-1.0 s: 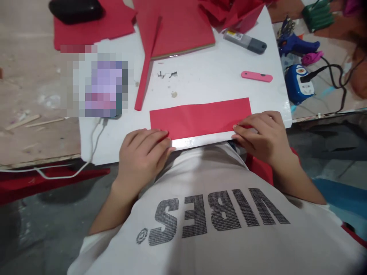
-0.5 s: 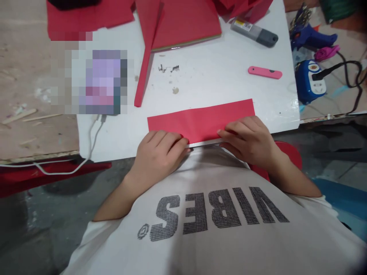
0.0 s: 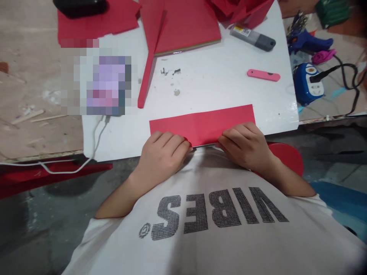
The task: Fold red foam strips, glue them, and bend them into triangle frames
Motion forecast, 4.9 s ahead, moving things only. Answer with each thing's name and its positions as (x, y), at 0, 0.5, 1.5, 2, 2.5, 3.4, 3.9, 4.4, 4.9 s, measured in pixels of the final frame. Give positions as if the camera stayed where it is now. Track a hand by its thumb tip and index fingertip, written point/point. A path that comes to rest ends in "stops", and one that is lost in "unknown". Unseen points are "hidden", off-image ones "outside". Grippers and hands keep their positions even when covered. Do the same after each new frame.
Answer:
left hand: (190, 146)/(187, 147) (186, 145)/(186, 147) (162, 140)/(162, 141) (185, 155)/(190, 139) (196, 155)/(203, 137) (182, 151)/(187, 144) (166, 151)/(162, 154) (202, 146)/(199, 146) (204, 140)/(203, 138)
right hand: (221, 138)/(223, 144) (222, 136)/(225, 143) (230, 128)/(228, 130) (232, 138)/(219, 133) (207, 149)/(205, 136) (243, 139)/(243, 137) (240, 138)/(236, 139) (228, 138)/(225, 140) (216, 139)/(224, 126)

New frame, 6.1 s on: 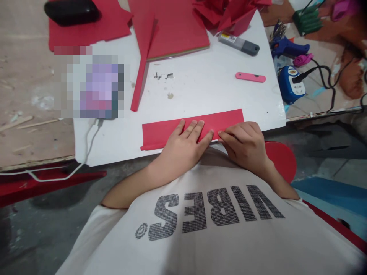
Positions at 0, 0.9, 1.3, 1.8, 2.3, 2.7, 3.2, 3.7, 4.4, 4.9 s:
red foam strip: (193, 128) (194, 130) (195, 130) (196, 131) (196, 132) (196, 132) (196, 131) (192, 116) stops
left hand: (202, 143)/(211, 132) (184, 152)/(194, 137) (168, 152)/(171, 143) (159, 154)/(161, 151) (165, 151)/(165, 148) (167, 152)/(168, 149) (176, 151)/(183, 148) (185, 136)/(184, 125) (194, 140)/(182, 132) (188, 150)/(182, 133)
right hand: (221, 138)/(219, 138) (226, 139)/(223, 136) (230, 139)/(228, 135) (235, 138)/(234, 134) (219, 142)/(217, 141) (206, 143)/(200, 143) (203, 141)/(200, 145) (201, 123)/(200, 130) (197, 127)/(196, 128) (197, 130)/(196, 131)

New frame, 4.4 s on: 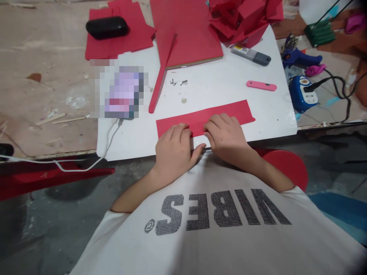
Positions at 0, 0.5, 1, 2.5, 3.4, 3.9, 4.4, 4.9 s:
left hand: (204, 143)/(192, 135) (196, 152)/(192, 135) (193, 152)/(191, 133) (170, 135)/(173, 141) (175, 128)/(167, 135) (195, 145)/(193, 128) (203, 154)/(196, 127) (202, 152)/(201, 128)
right hand: (207, 130)/(205, 131) (207, 133)/(205, 134) (203, 149)/(202, 129) (222, 128)/(223, 133) (240, 117)/(241, 122) (245, 119)/(238, 122) (218, 136)/(209, 127) (206, 145)/(212, 124)

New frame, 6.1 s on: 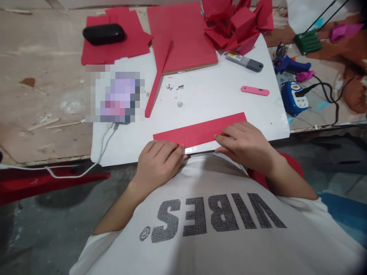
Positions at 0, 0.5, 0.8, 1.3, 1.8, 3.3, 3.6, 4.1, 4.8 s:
red foam strip: (200, 133) (201, 132) (202, 140) (201, 138) (202, 135) (203, 144) (202, 145) (200, 143) (201, 141)
left hand: (184, 152)/(184, 150) (198, 150)/(196, 146) (193, 150)/(191, 153) (177, 146)/(177, 151) (195, 160)/(198, 144) (173, 153)/(169, 158) (178, 155)/(169, 160) (174, 153)/(169, 159) (167, 148)/(175, 151)
right hand: (216, 146)/(219, 141) (206, 148)/(208, 142) (213, 146)/(216, 153) (229, 138)/(221, 144) (207, 152)/(195, 141) (233, 141)/(234, 145) (234, 140)/(233, 143) (226, 146)/(228, 148) (236, 139)/(224, 143)

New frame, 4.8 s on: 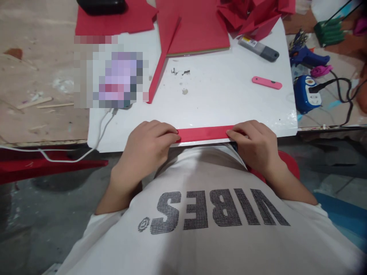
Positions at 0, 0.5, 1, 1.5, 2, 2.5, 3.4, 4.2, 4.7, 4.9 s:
red foam strip: (205, 133) (207, 133) (206, 134) (207, 137) (207, 135) (208, 134) (207, 136) (190, 102) (191, 110) (204, 112)
left hand: (170, 137)/(178, 142) (201, 155)/(209, 138) (169, 153)/(175, 140) (167, 144)/(171, 147) (166, 137)/(170, 139) (193, 149)/(204, 136) (181, 150)/(192, 144) (256, 9)/(216, 60) (209, 6)/(195, 36) (206, 35)/(197, 52)
right hand: (241, 133)/(228, 136) (217, 146)/(208, 137) (243, 145)/(237, 135) (246, 138)/(243, 143) (253, 130)/(245, 137) (232, 142)/(222, 133) (243, 144)/(241, 133) (225, 56)/(222, 68) (203, 33)/(198, 33) (195, 40)/(194, 46)

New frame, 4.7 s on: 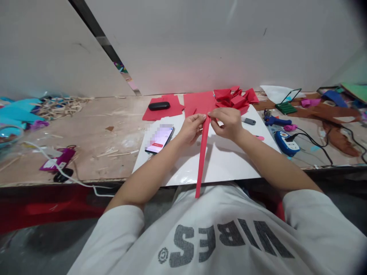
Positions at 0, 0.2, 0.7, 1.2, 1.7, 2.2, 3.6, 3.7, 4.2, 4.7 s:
red foam strip: (202, 155) (211, 156) (212, 156) (212, 159) (212, 161) (204, 158) (196, 154) (196, 154) (198, 151) (200, 149)
left hand: (211, 112)/(205, 121) (210, 118)/(206, 125) (207, 122)/(203, 129) (208, 125)/(206, 131) (209, 129)/(207, 131) (210, 125)/(207, 128) (212, 123)/(211, 133) (212, 124)/(211, 133) (212, 126)/(213, 136) (215, 124)/(211, 135)
right hand: (209, 118)/(206, 117) (204, 121)/(204, 122) (205, 124)/(206, 122) (208, 123)/(210, 123) (209, 125)/(214, 127) (208, 123)/(213, 124) (207, 119)/(215, 119) (207, 119)/(215, 119) (207, 118)/(217, 119) (206, 119)/(214, 121)

